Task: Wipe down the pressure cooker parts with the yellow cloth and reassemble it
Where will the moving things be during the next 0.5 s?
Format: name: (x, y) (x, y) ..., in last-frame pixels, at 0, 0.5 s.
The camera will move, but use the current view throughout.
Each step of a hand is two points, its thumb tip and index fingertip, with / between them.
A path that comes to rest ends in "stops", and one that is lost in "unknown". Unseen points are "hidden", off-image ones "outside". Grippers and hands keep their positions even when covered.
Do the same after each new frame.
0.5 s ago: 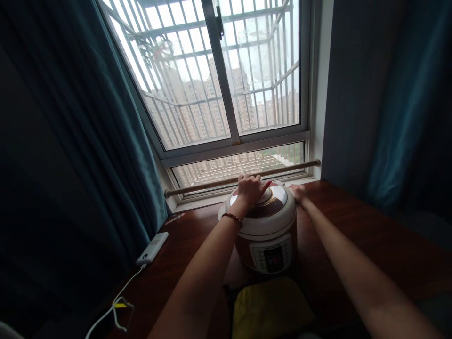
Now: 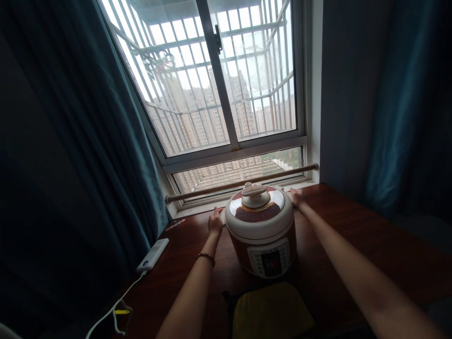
red and white pressure cooker: (261, 230) (273, 226)
right hand: (291, 188)/(287, 194) (315, 202)/(309, 207)

